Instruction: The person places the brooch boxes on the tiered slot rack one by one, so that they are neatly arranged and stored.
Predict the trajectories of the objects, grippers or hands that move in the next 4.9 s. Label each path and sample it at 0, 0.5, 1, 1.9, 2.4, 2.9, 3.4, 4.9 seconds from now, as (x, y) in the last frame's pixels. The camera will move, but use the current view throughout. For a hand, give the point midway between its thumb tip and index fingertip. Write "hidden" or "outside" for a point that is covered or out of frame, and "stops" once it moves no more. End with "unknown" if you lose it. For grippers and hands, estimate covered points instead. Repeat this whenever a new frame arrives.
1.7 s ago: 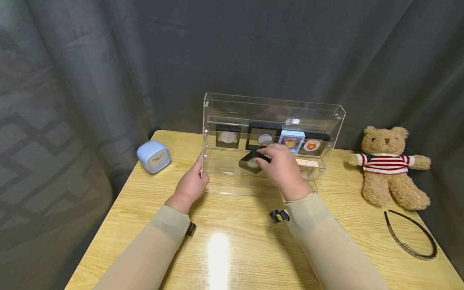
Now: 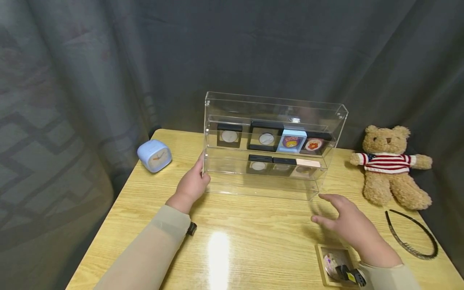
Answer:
yellow square brooch box: (336, 266) (336, 266) (332, 260) (341, 268) (333, 259) (325, 249) (304, 210) (231, 147)
right hand: (319, 208) (318, 246) (319, 250) (330, 255) (324, 253) (319, 236) (309, 200) (246, 146)

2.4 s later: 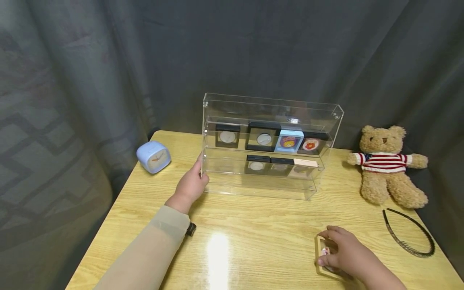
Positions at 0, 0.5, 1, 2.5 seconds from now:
yellow square brooch box: (331, 257) (323, 247) (302, 209) (229, 147)
right hand: (322, 252) (317, 235) (307, 199) (244, 146)

